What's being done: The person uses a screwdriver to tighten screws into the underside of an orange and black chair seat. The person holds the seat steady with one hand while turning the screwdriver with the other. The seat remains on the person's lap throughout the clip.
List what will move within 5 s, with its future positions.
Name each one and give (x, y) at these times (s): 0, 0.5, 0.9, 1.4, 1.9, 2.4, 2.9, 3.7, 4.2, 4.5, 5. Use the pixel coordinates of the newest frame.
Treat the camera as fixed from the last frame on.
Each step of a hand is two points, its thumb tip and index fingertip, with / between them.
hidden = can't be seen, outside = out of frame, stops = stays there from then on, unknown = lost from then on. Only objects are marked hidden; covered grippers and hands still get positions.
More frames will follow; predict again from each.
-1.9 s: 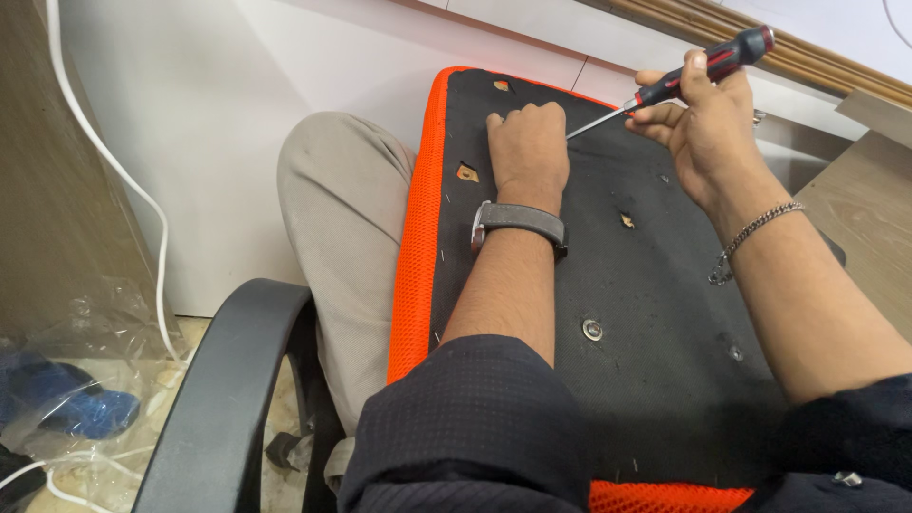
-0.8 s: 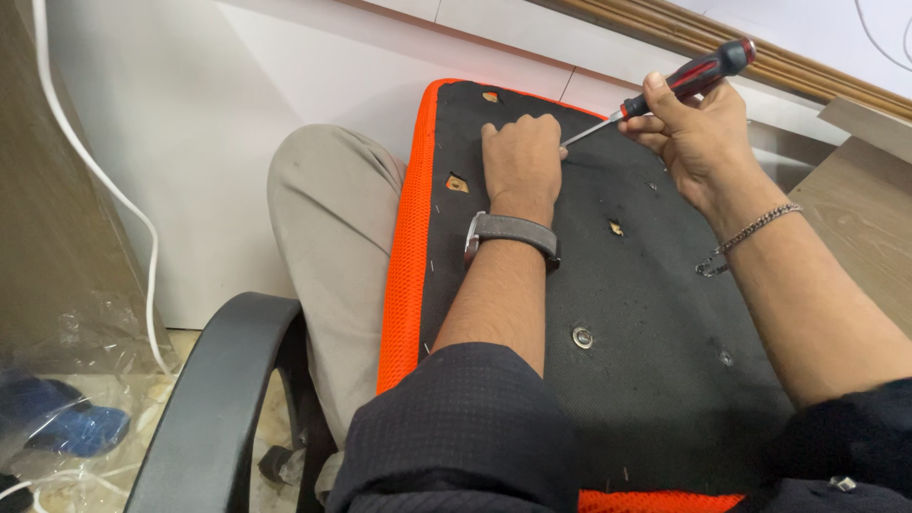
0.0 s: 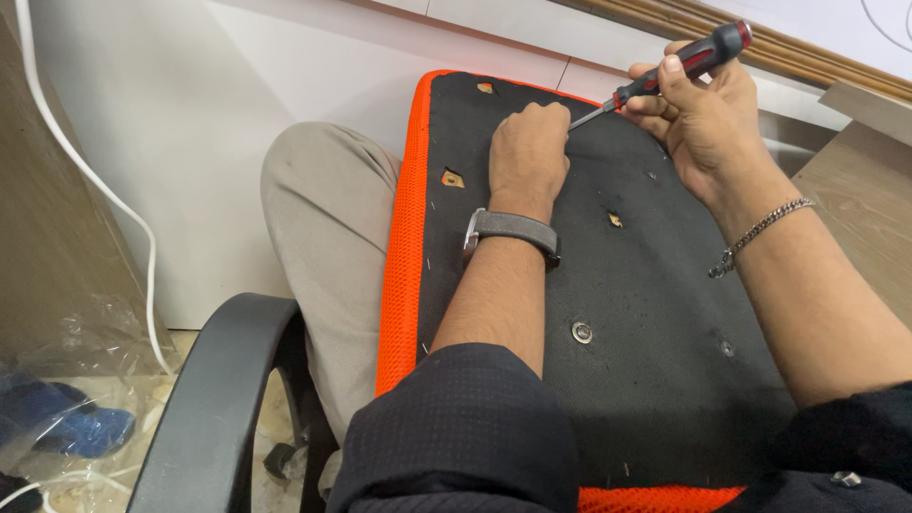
red and black screwdriver: (660, 78) (659, 74) (660, 81) (664, 90) (665, 91) (664, 94) (662, 89) (667, 107) (671, 106) (669, 98) (671, 114)
right hand: (671, 58)/(672, 56) (665, 47)/(673, 47) (656, 62)/(667, 62) (666, 77)/(668, 62) (665, 74)/(675, 75) (655, 74)/(660, 75) (651, 74)/(656, 75) (662, 88)/(674, 99) (679, 83)/(683, 90) (672, 96)/(691, 75) (677, 104)/(686, 97)

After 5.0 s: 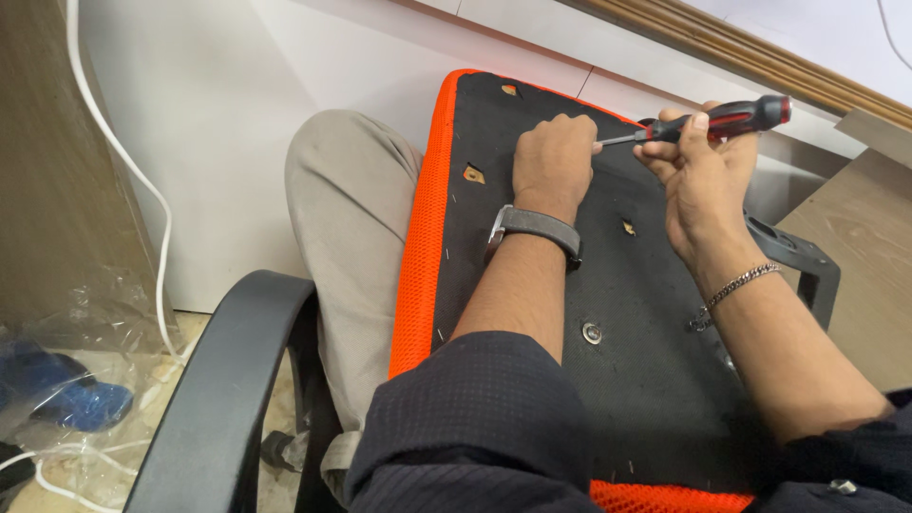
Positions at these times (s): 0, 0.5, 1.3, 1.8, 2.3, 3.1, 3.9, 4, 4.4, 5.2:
left hand: (598, 142)/(581, 148) (597, 145)/(580, 152) (595, 144)/(577, 145) (596, 143)/(587, 148) (591, 153)/(586, 148) (585, 160)/(582, 151) (579, 166)/(580, 147) stops
right hand: (700, 117)/(708, 111) (693, 110)/(719, 90) (683, 114)/(705, 105) (682, 118)/(703, 112) (689, 118)/(716, 109) (691, 119)/(723, 87) (690, 115)/(697, 119) (699, 117)/(703, 111) (697, 106)/(686, 117) (691, 118)/(710, 109)

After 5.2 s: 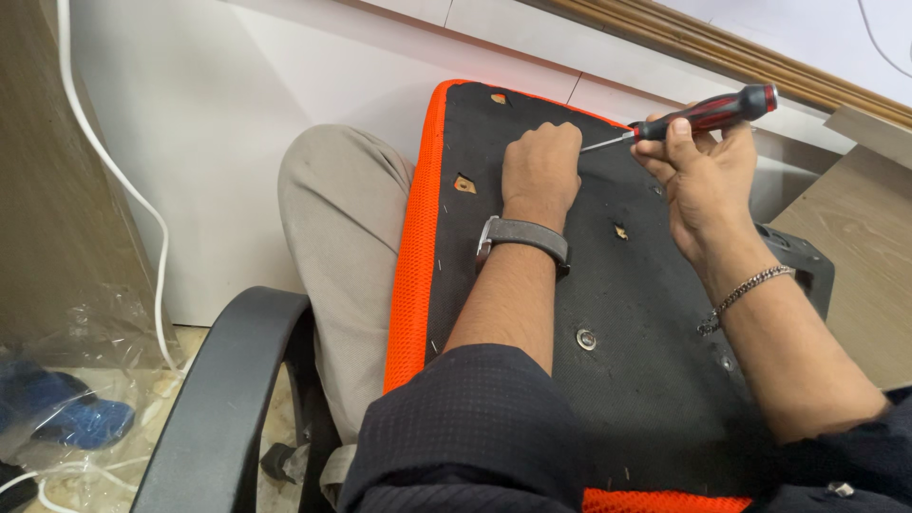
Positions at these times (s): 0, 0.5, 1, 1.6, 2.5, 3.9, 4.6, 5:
red and black screwdriver: (678, 124) (679, 121) (679, 129) (680, 127) (682, 136) stops
right hand: (678, 122)/(697, 113) (685, 119)/(691, 100) (680, 116)/(693, 116) (680, 120)/(693, 108) (677, 118)/(689, 119) (680, 120)/(696, 130) (676, 131)/(684, 128) (673, 128)/(684, 132)

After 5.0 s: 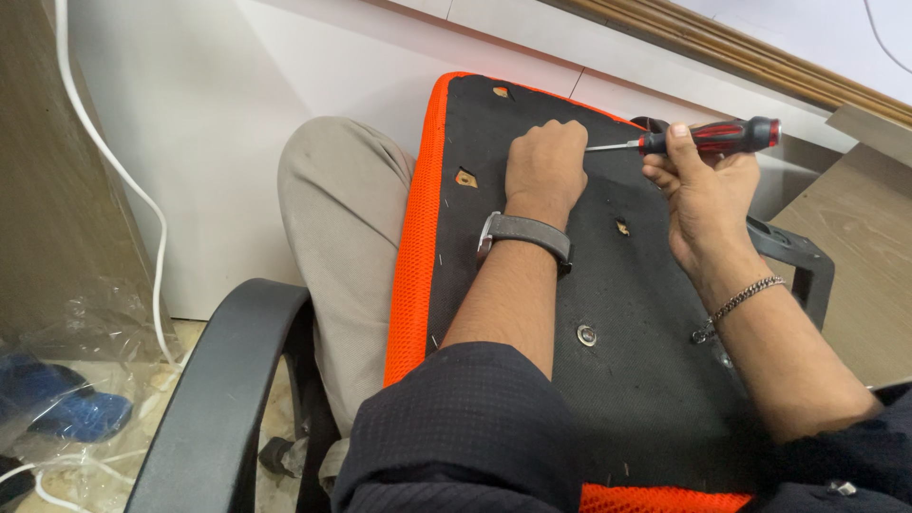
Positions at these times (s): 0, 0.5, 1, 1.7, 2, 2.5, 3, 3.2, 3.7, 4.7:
red and black screwdriver: (683, 140) (684, 136) (680, 138) (681, 147) (680, 143) (684, 136) (687, 129) (684, 129) (680, 96) (678, 91)
left hand: (568, 163)/(569, 159) (572, 164)/(570, 155) (572, 165)/(568, 159) (579, 156)/(569, 157) (581, 154)/(570, 156) (584, 154)/(577, 155) (583, 155)/(573, 157) (574, 161)/(571, 155) (586, 145)/(570, 154) (580, 156)/(574, 145)
right hand: (677, 125)/(688, 129) (687, 133)/(704, 122) (693, 146)/(699, 123) (692, 134)/(689, 139) (681, 139)/(695, 131) (679, 131)/(700, 121) (692, 119)/(707, 115) (689, 121)/(708, 119) (680, 92)/(684, 82) (685, 90)/(703, 63)

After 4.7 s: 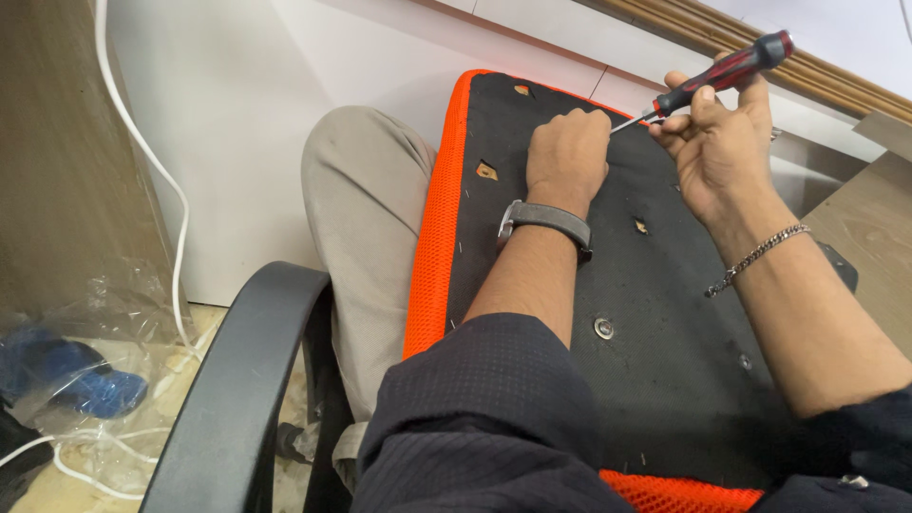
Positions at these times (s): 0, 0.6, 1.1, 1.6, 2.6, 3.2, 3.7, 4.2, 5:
red and black screwdriver: (700, 87) (705, 106) (703, 108) (704, 112) (703, 112) (701, 119) (702, 115) stops
right hand: (707, 86)/(726, 59) (708, 90)/(730, 81) (709, 93)/(728, 86) (700, 95)/(719, 99) (695, 99)/(716, 101) (697, 105)/(713, 109) (701, 101)/(714, 104) (700, 103)/(712, 110) (713, 108)/(718, 95)

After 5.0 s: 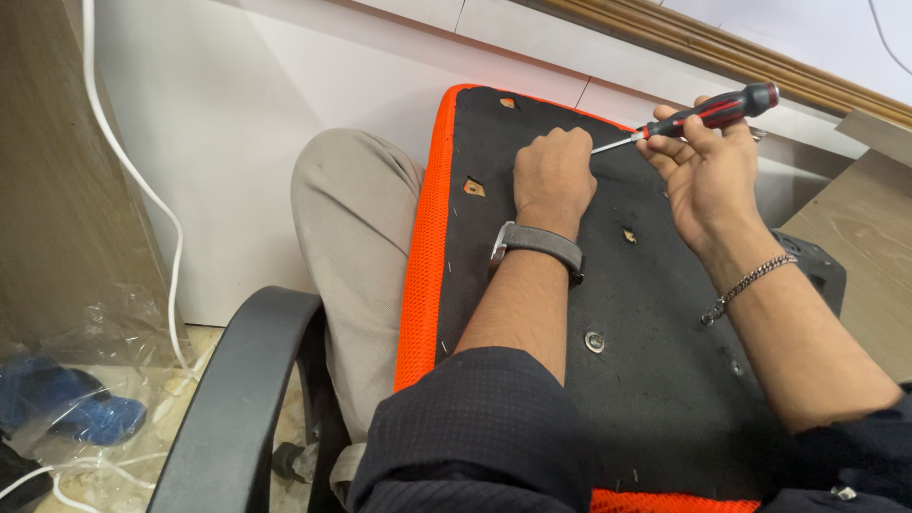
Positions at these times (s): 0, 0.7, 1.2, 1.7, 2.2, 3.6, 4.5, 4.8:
right hand: (698, 117)/(702, 104) (686, 108)/(704, 112) (684, 112)/(704, 109) (702, 114)/(702, 108) (711, 126)/(700, 108) (694, 104)/(702, 106) (680, 111)/(701, 107) (681, 120)/(712, 100)

